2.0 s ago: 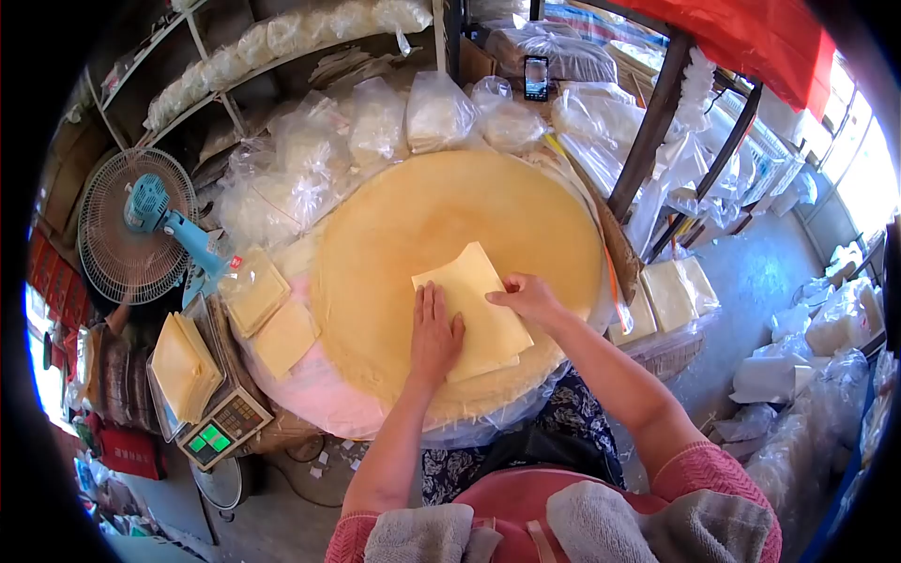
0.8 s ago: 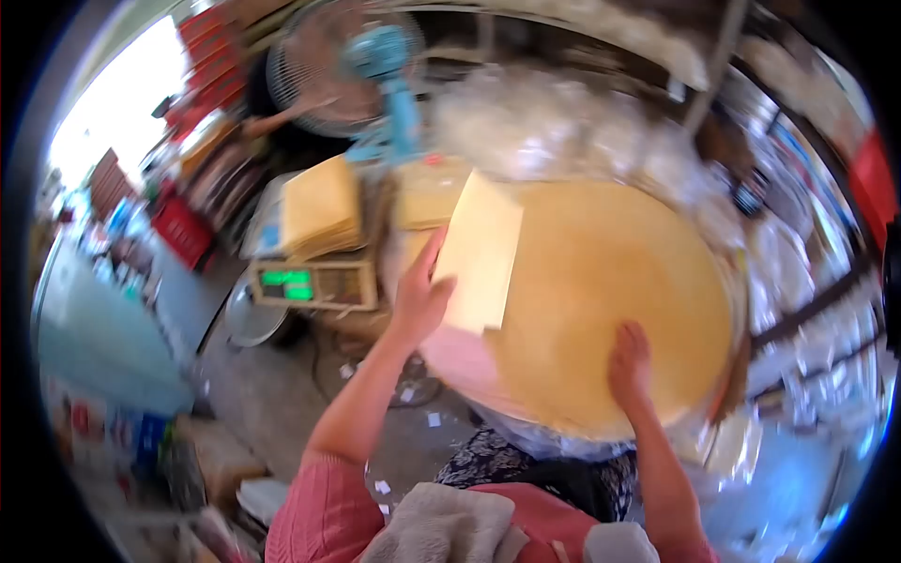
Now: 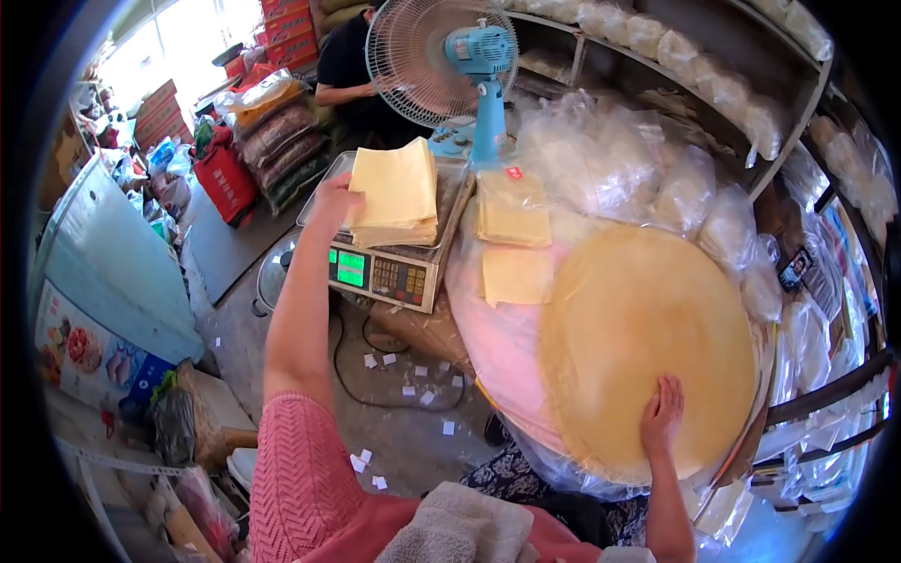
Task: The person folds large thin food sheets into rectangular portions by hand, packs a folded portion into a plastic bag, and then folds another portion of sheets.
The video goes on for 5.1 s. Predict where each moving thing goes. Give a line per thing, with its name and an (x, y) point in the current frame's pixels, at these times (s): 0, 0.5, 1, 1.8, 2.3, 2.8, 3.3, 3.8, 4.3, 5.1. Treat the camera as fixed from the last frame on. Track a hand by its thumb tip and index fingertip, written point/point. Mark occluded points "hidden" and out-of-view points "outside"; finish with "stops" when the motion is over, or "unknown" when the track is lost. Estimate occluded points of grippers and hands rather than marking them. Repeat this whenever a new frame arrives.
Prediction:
stack of folded yellow food sheets: (396, 211) (396, 211) (395, 194) (523, 209) (668, 394) (673, 396) (668, 394) (670, 392) (667, 400) (670, 401)
small folded yellow food sheet: (517, 276) (517, 276) (517, 276) (517, 276) (517, 276) (517, 276) (517, 276) (517, 276) (517, 276) (548, 273)
left hand: (362, 198)/(353, 176) (346, 178)/(342, 185) (368, 187)/(375, 194) (498, 204)/(512, 212) (653, 394)/(642, 379) (681, 361)/(664, 323) (675, 410)/(674, 363) unknown

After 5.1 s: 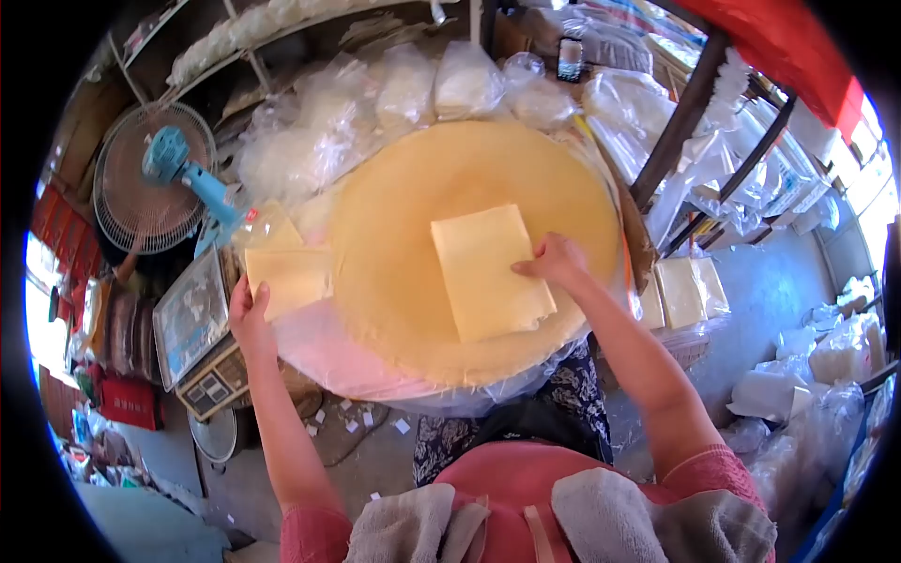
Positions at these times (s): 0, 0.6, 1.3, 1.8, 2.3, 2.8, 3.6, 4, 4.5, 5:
stack of folded yellow food sheets: (491, 272) (559, 250) (491, 263) stops
small folded yellow food sheet: (287, 279) (467, 271) hidden hidden hidden hidden hidden hidden hidden hidden
clear plastic zip bag: hidden hidden hidden hidden hidden hidden (614, 136) (576, 156) (496, 258) (536, 378)
left hand: (263, 285)/(252, 270) (441, 248)/(441, 235) (429, 254)/(429, 245) (479, 244)/(452, 213) (489, 251)/(462, 222) (478, 274)/(441, 248) (540, 313)/(528, 271) (530, 259)/(521, 237) (498, 288)/(498, 282) (513, 405)/(511, 396)
right hand: (518, 270)/(541, 256) (600, 227)/(602, 201) (516, 243)/(509, 227) (504, 248)/(516, 208) (501, 246)/(507, 217) (520, 260)/(529, 232) (619, 151)/(618, 144) (568, 194)/(561, 178) (544, 308)/(542, 290) (531, 323)/(503, 295)

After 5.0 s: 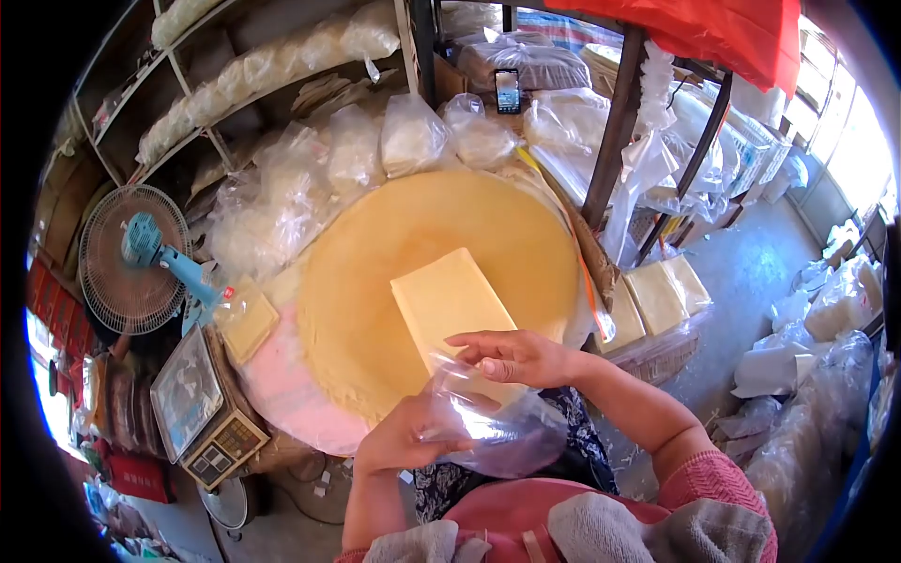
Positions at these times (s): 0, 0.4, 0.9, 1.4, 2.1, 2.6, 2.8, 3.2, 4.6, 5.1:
clear plastic zip bag: (493, 419) (479, 418) (443, 416) (426, 366) (407, 382) (398, 362) (389, 337) (410, 309) (430, 349) (398, 368)
left hand: (474, 447)/(470, 440) (447, 442)/(448, 419) (391, 415)/(383, 402) (358, 341)/(344, 335) (438, 366)/(442, 377) (400, 351)/(401, 365) (400, 353)/(396, 348) (412, 343)/(402, 332) (514, 431)/(511, 421) (480, 434)/(472, 428)
right hand: (476, 370)/(452, 346) (497, 368)/(491, 358) (491, 384)/(492, 388) (466, 346)/(476, 360) (440, 384)/(459, 391) (417, 343)/(424, 362) (426, 337)/(434, 347) (485, 319)/(489, 331) (355, 327)/(389, 286) (328, 365)/(359, 332)

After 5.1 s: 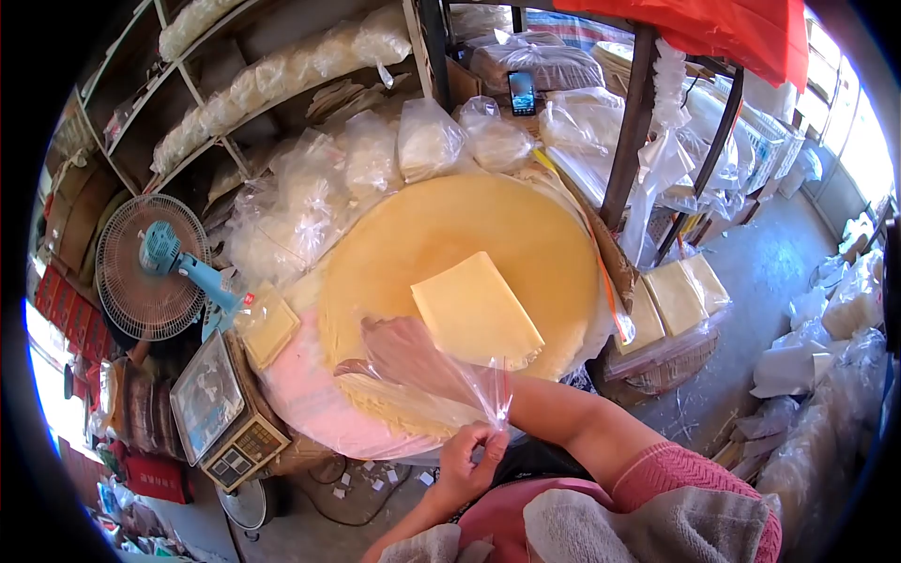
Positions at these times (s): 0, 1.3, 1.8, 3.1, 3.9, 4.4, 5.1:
stack of folded yellow food sheets: (477, 317) (479, 321) (482, 320) (554, 372) (503, 376) (503, 377) (495, 368)
clear plastic zip bag: (420, 373) (362, 311) (372, 313) (428, 322) (412, 296) (413, 297) (434, 284)
left hand: (501, 438)/(493, 432) (424, 313)/(408, 293) (446, 315)/(429, 296) (463, 342)/(464, 336) (452, 321)/(453, 312) (457, 342)/(459, 332) (451, 362)/(418, 343)
right hand: (350, 370)/(380, 338) (477, 290)/(483, 254) (476, 289)/(493, 261) (581, 347)/(559, 329) (496, 352)/(489, 316) (488, 349)/(479, 319) (491, 345)/(495, 318)

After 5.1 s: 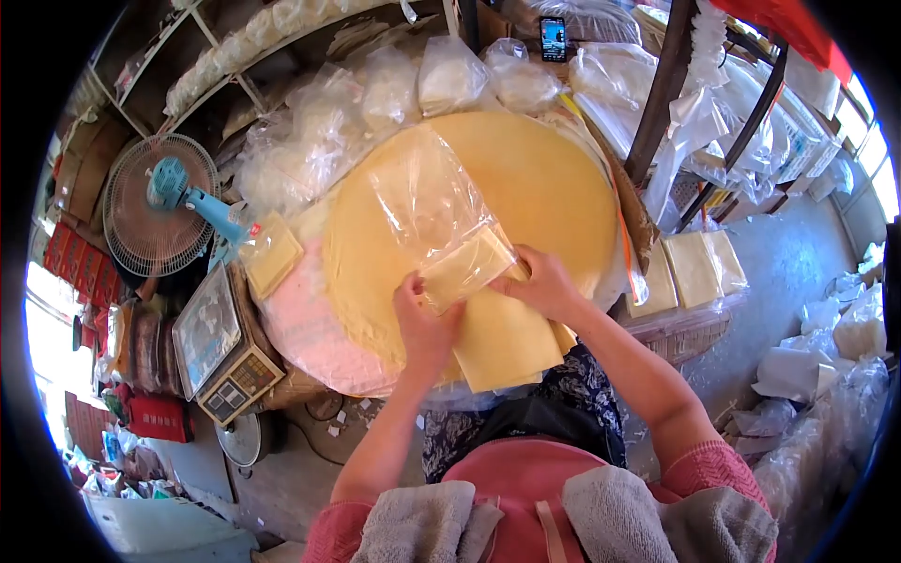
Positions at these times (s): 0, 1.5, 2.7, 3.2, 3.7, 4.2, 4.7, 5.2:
stack of folded yellow food sheets: (496, 310) (476, 247) (484, 248) (478, 257) (473, 237) (457, 186) (453, 243) (461, 246)
clear plastic zip bag: (439, 214) (468, 183) (484, 250) (478, 259) (476, 246) (454, 179) (448, 228) (456, 233)
left hand: (450, 298)/(417, 275) (476, 294)/(463, 266) (467, 289)/(455, 263) (472, 292)/(463, 271) (461, 303)/(440, 292) (373, 171)/(371, 153) (363, 207)/(368, 181) (401, 254)/(410, 214)
right hand: (494, 284)/(501, 256) (513, 269)/(512, 194) (513, 284)/(518, 249) (519, 284)/(521, 257) (527, 276)/(538, 271) (520, 132)/(523, 149) (515, 156)/(483, 140) (547, 183)/(534, 195)

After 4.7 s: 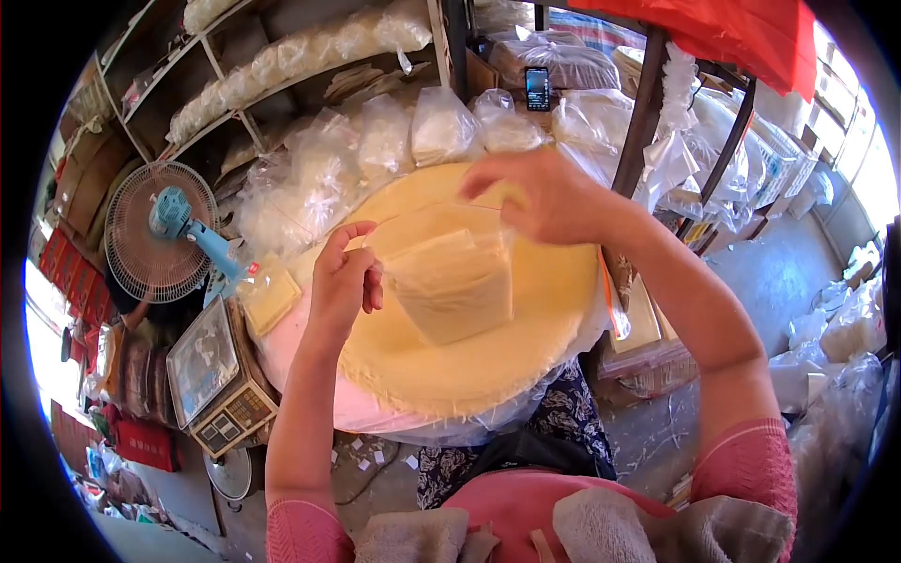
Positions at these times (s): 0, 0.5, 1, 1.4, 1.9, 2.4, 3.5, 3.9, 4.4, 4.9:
stack of folded yellow food sheets: (450, 286) (457, 289) (455, 288) (456, 285) (458, 288) (458, 291) (459, 297) (458, 299) (452, 302) (449, 305)
clear plastic zip bag: (446, 273) (453, 277) (448, 275) (451, 275) (453, 279) (453, 283) (452, 290) (453, 294) (447, 299) (443, 302)
left hand: (370, 253)/(373, 229) (404, 295)/(413, 260) (429, 309)/(383, 252) (433, 309)/(409, 275) (427, 306)/(410, 281) (430, 308)/(410, 284) (433, 312)/(414, 286) stops
right hand: (504, 210)/(477, 196) (531, 232)/(520, 243) (531, 230)/(529, 222) (530, 243)/(531, 227) (523, 248)/(531, 236) (525, 251)/(535, 239) (497, 262)/(508, 253) (485, 265)/(497, 258) (466, 273)/(480, 266) (449, 282)/(463, 271)

